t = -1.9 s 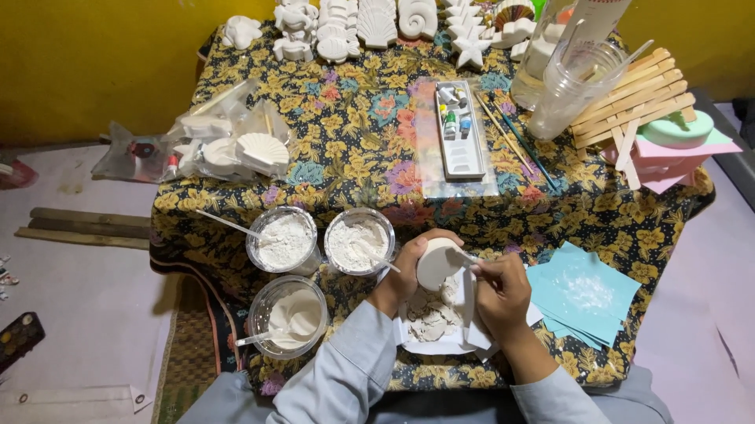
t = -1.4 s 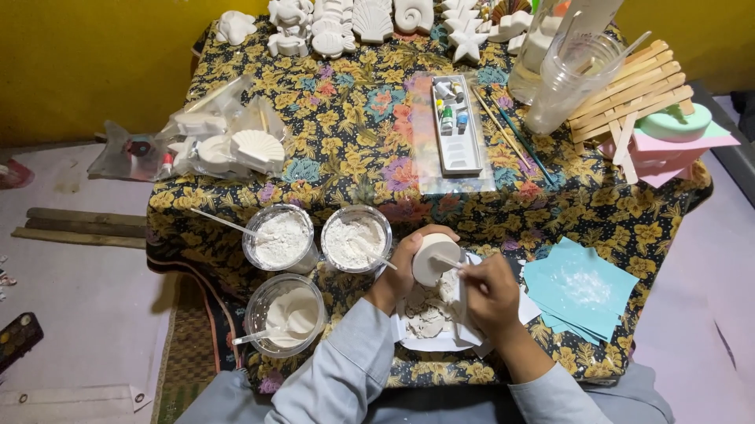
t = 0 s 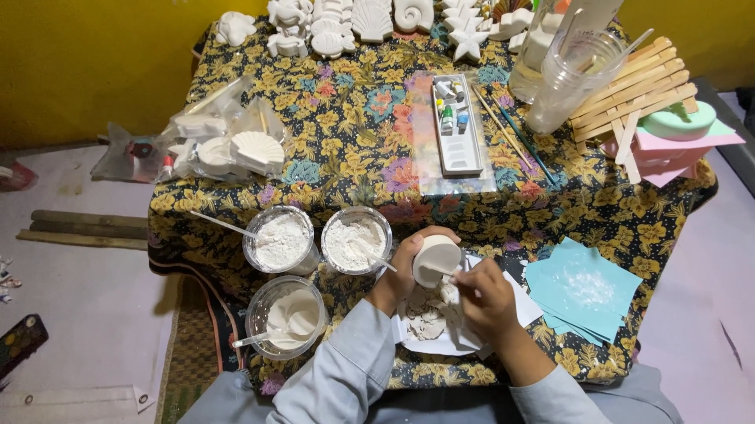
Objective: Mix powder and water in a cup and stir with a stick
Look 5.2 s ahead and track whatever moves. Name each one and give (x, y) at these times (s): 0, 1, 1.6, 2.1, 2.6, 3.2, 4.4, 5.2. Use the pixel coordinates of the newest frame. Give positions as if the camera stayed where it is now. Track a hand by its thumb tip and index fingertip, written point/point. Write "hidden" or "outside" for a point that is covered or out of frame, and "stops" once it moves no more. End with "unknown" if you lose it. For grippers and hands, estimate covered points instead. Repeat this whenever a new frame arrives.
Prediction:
thin flat scraping stick: (445, 271) (459, 260) (453, 265) (461, 259) (451, 264) (457, 259) (444, 271) (441, 272)
right hand: (456, 278)/(459, 284) (472, 270)/(472, 280) (466, 275)/(467, 283) (471, 266)/(472, 274) (462, 273)/(463, 283) (467, 264)/(468, 272) (455, 277)/(457, 283) (454, 279)/(456, 285)

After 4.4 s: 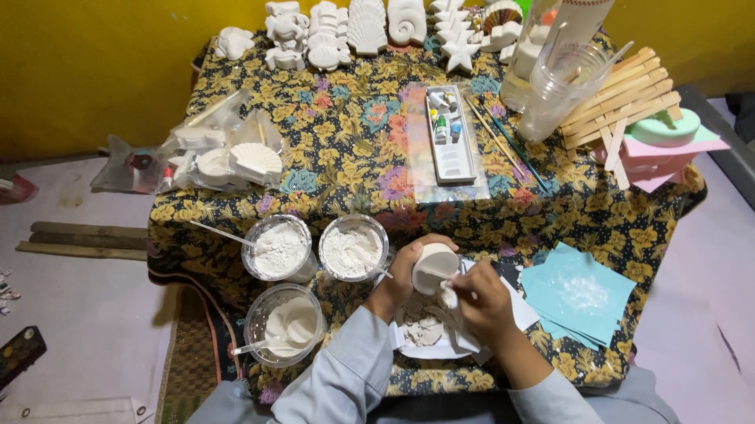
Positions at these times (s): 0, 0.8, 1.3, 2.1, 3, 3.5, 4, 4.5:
thin flat scraping stick: (440, 277) (438, 278) (449, 272) (452, 268) (452, 277) (472, 278) (505, 279) (525, 272)
left hand: (421, 245)/(457, 245) (424, 249)/(460, 248) (424, 243)/(462, 245) (415, 242)/(454, 243) (418, 238)/(458, 235) (420, 264)/(449, 249) stops
right hand: (451, 283)/(453, 288) (451, 285)/(453, 291) (460, 281)/(460, 290) (463, 279)/(464, 289) (463, 281)/(460, 278) (489, 286)/(480, 281) (538, 291)/(530, 291) (559, 286)/(542, 277)

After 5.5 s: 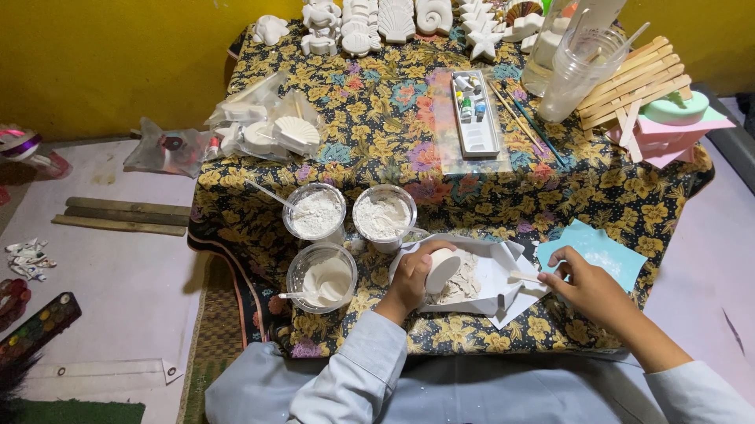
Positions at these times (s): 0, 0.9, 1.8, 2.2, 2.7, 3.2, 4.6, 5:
white spiral shell plaster cast: (441, 270) (446, 264) (460, 249) (466, 253) (470, 244) (471, 255) (443, 267) (442, 269)
thin flat scraping stick: (526, 278) (519, 255) (510, 252) (492, 250) (517, 238) (513, 265) (481, 266) (461, 285)
left hand: (428, 256)/(454, 250) (422, 246)/(460, 239) (452, 236)/(467, 225) (462, 259)/(475, 229) (454, 257)/(444, 210) (471, 261)/(465, 237) (442, 234)/(459, 241) (446, 235)/(454, 241)
right hand: (542, 278)/(550, 269) (528, 272)/(519, 260) (491, 258)/(494, 233) (476, 262)/(477, 238) (497, 254)/(481, 254) (508, 270)/(509, 248) (493, 281)/(489, 274) (475, 299)/(471, 282)

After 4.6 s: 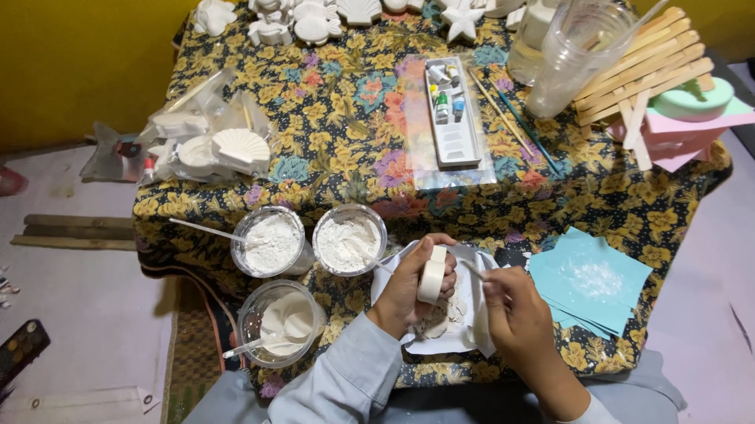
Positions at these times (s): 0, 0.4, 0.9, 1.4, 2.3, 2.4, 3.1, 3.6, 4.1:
white spiral shell plaster cast: (433, 274) (433, 276) (431, 273) (434, 278) (435, 289) (435, 289) (435, 291) (444, 294) (466, 271)
thin flat scraping stick: (475, 271) (454, 293) (452, 295) (454, 288) (455, 286) (457, 287) (454, 282) (489, 288) (510, 292)
left hand: (430, 238)/(450, 244) (435, 238)/(444, 243) (431, 236)/(444, 241) (435, 239)/(445, 241) (440, 248)/(450, 243) (437, 244)/(450, 241) (432, 246)/(452, 243) (431, 254)/(449, 240) (441, 255)/(456, 249)
right hand: (489, 289)/(484, 279) (470, 307)/(465, 290) (470, 302)/(459, 294) (468, 295)/(463, 285) (473, 294)/(470, 282) (474, 298)/(470, 285) (471, 294)/(467, 280) (467, 307)/(462, 280) (465, 299)/(469, 291)

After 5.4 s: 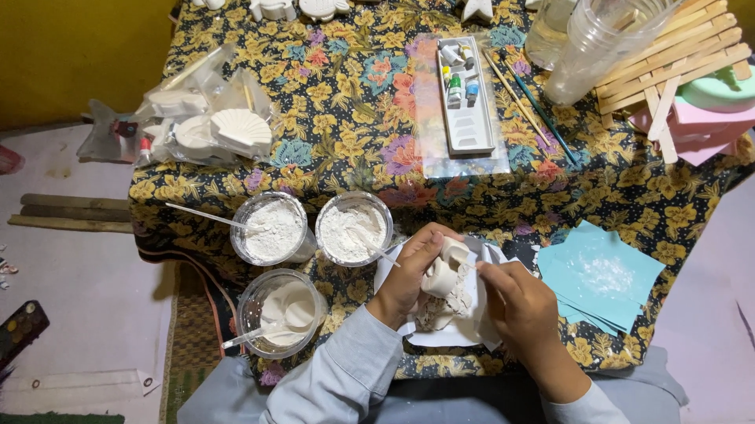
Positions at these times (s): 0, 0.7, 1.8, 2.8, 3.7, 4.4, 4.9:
white spiral shell plaster cast: (444, 269) (441, 269) (437, 268) (437, 269) (468, 295) (432, 294) (434, 305)
thin flat scraping stick: (471, 264) (466, 271) (459, 276) (458, 279) (511, 283) (478, 295) (460, 316)
left hand: (442, 233)/(458, 243) (439, 233)/(457, 241) (435, 231)/(453, 240) (436, 232)/(453, 243) (457, 290)/(464, 254) (416, 249)/(450, 268) (430, 259)/(448, 282)
right hand: (483, 282)/(484, 264) (482, 286)/(475, 272) (478, 289)/(470, 281) (475, 292)/(472, 282) (479, 299)/(476, 283) (495, 318)/(489, 310) (471, 332)/(468, 320)

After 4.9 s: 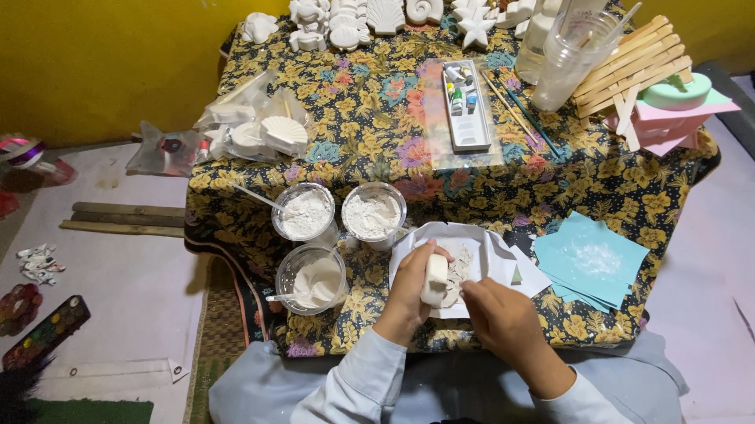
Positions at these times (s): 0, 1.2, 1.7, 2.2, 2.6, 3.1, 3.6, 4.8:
white spiral shell plaster cast: (435, 279) (433, 253) (432, 266) (432, 270) (431, 269) (429, 267) (440, 265) (445, 257)
thin flat scraping stick: (457, 283) (439, 277) (448, 284) (456, 281) (454, 286) (444, 292) (484, 261) (449, 283)
left hand: (432, 240)/(447, 259) (441, 214)/(454, 236) (447, 231)/(455, 249) (448, 233)/(456, 255) (446, 234)/(454, 254) (444, 232)/(452, 254) (446, 234)/(458, 234) (442, 222)/(455, 239)
right hand: (466, 297)/(463, 285) (455, 285)/(452, 273) (459, 295)/(458, 278) (469, 289)/(467, 279) (463, 297)/(461, 285) (457, 302)/(455, 287) (464, 285)/(464, 269) (470, 292)/(469, 288)

